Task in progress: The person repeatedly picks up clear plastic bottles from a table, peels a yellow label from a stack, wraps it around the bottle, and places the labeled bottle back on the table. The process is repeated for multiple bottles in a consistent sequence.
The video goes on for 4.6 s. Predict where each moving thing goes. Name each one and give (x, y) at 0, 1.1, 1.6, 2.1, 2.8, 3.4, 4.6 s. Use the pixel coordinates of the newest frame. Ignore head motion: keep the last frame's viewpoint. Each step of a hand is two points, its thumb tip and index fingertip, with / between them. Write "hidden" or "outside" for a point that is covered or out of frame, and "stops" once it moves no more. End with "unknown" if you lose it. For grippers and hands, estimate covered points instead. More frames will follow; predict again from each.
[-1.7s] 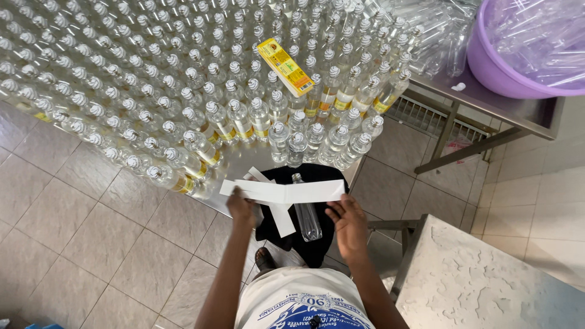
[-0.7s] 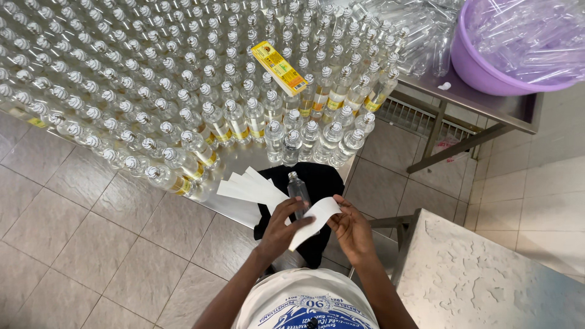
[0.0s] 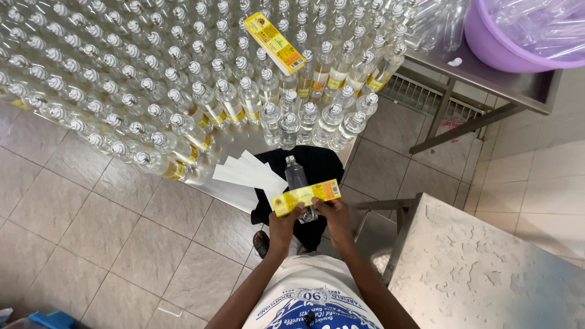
clear plastic bottle: (299, 186) (299, 186) (301, 182) (292, 183) (219, 213) (234, 153) (210, 123)
yellow label: (306, 196) (303, 206) (306, 204) (301, 203) (255, 217) (228, 160) (217, 134)
left hand: (304, 203)/(302, 205) (301, 207)/(295, 214) (302, 208)/(295, 215) (289, 219)/(271, 205) (257, 214)/(249, 197) (218, 229)/(206, 208) (206, 230)/(202, 221)
right hand: (312, 198)/(313, 198) (309, 203)/(317, 204) (302, 209)/(327, 195) (298, 211)/(308, 200) (257, 238)/(260, 211) (223, 168)/(245, 137) (295, 42)/(300, 42)

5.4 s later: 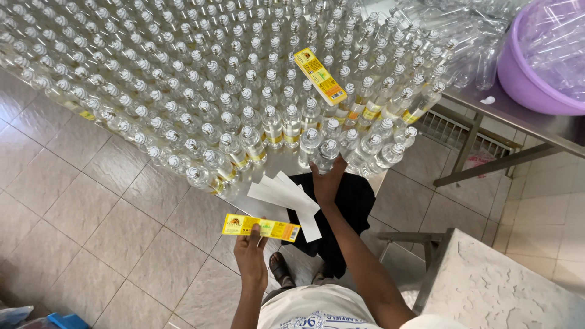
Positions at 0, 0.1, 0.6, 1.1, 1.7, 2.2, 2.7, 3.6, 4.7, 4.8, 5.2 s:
clear plastic bottle: (327, 156) (328, 155) (332, 208) (337, 207) stops
yellow label: (261, 228) (258, 232) (277, 226) (313, 226) (315, 220) (323, 225) (319, 227) (324, 221) (340, 216) (339, 215) (342, 219)
left hand: (256, 226)/(256, 224) (254, 229)/(254, 228) (268, 227)/(271, 226) (307, 219)/(307, 215) (306, 222)/(305, 226) (314, 220)/(318, 223) (319, 217)/(322, 215) (295, 216)/(297, 209) (338, 231)/(336, 210) (343, 228)/(331, 203) (336, 213)/(346, 201)
right hand: (312, 163)/(338, 154) (315, 157)/(341, 152) (321, 216)/(338, 202) (310, 231)/(309, 215) (315, 234)/(322, 213) (320, 230)/(321, 215) (321, 228)/(323, 215) (338, 219)/(334, 231) (344, 219)/(338, 215) (343, 221)/(338, 216) (347, 224)/(341, 217)

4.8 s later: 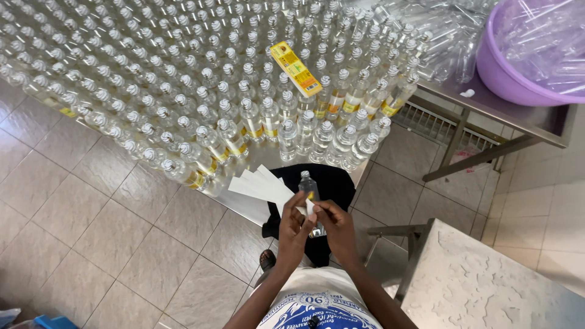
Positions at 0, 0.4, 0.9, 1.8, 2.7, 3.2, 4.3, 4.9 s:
clear plastic bottle: (310, 196) (310, 196) (310, 196) (310, 196) (310, 196) (310, 196) (290, 197) (239, 208)
yellow label: (310, 204) (314, 208) (353, 197) (310, 197) (312, 219) (312, 220) (297, 215) (268, 215)
left hand: (313, 215)/(303, 192) (306, 201)/(317, 190) (241, 176)/(244, 167) (302, 200)/(302, 197) (305, 222)/(300, 225) (307, 222)/(301, 226) (285, 231)/(277, 214) (271, 218)/(255, 204)
right hand: (315, 209)/(310, 205) (319, 213)/(314, 207) (378, 203)/(376, 200) (328, 208)/(321, 206) (321, 215)/(325, 220) (324, 218)/(328, 220) (299, 227)/(316, 206) (272, 236)/(281, 214)

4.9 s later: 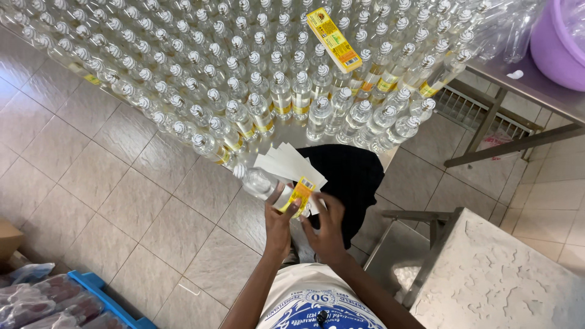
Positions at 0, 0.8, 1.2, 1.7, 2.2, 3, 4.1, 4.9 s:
clear plastic bottle: (271, 188) (282, 128) (281, 114) stops
clear plastic bottle: (318, 119) (318, 119) (318, 119) (318, 119) (318, 119) (318, 116) (350, 180) (350, 180)
yellow label: (298, 196) (287, 140) (282, 128) stops
yellow label: hidden hidden hidden (332, 41) (315, 56) (234, 208) (315, 195) (330, 197)
left hand: (303, 200)/(284, 184) (262, 197)/(243, 173) (232, 222)/(225, 210) (239, 216)/(234, 205) (261, 197)/(262, 183) (232, 208)/(235, 207) (309, 190)/(308, 182) (320, 193)/(325, 191)
right hand: (300, 218)/(310, 195) (273, 137)/(290, 118) (272, 131)/(292, 108) (347, 50)/(355, 51) (348, 78)/(344, 80) (308, 123)/(329, 116) (333, 196)/(332, 185) (324, 201)/(327, 185)

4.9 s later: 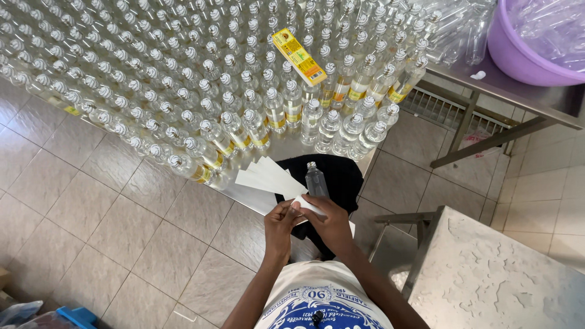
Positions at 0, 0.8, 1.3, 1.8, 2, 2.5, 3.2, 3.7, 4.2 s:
yellow label: (306, 206) (306, 205) (307, 212) (298, 207) (300, 217) (309, 206) (315, 201) (367, 186) (320, 189)
white backing paper strip: hidden hidden hidden hidden hidden hidden (294, 196) (283, 180) (280, 177)
left hand: (296, 202)/(302, 200) (301, 208)/(300, 196) (303, 211)/(304, 202) (271, 195)/(264, 179) (292, 196)/(284, 177) (292, 197)/(298, 191) (287, 176)/(297, 183) (268, 168)/(250, 160) (323, 196)/(321, 185)
right hand: (300, 210)/(302, 194) (308, 216)/(309, 199) (317, 209)/(311, 199) (321, 230)/(321, 227) (334, 197)/(331, 190) (325, 197)/(319, 196) (329, 197)/(322, 195) (381, 190)/(379, 189) (325, 187)/(320, 179)

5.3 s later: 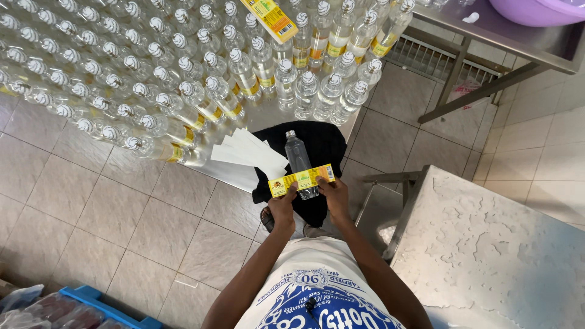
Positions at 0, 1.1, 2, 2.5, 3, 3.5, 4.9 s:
clear plastic bottle: (300, 164) (299, 164) (224, 181) (236, 171) (248, 96) stops
clear plastic bottle: (350, 101) (350, 101) (350, 101) (350, 101) (350, 101) (350, 101) (353, 112)
yellow label: (302, 180) (304, 180) (257, 175) (250, 183) (251, 108) stops
yellow label: hidden hidden hidden hidden hidden (263, 5) (243, 190)
left hand: (297, 181)/(292, 186) (298, 183)/(281, 176) (260, 178)/(250, 171) (260, 181)/(241, 154) (230, 211)/(217, 192) (209, 216)/(199, 205) (240, 190)/(240, 185)
right hand: (315, 176)/(319, 175) (301, 187)/(323, 172) (261, 203)/(275, 179) (248, 187)/(248, 157) (245, 112)/(256, 92) (280, 19)/(293, 10) (338, 119)/(360, 105)

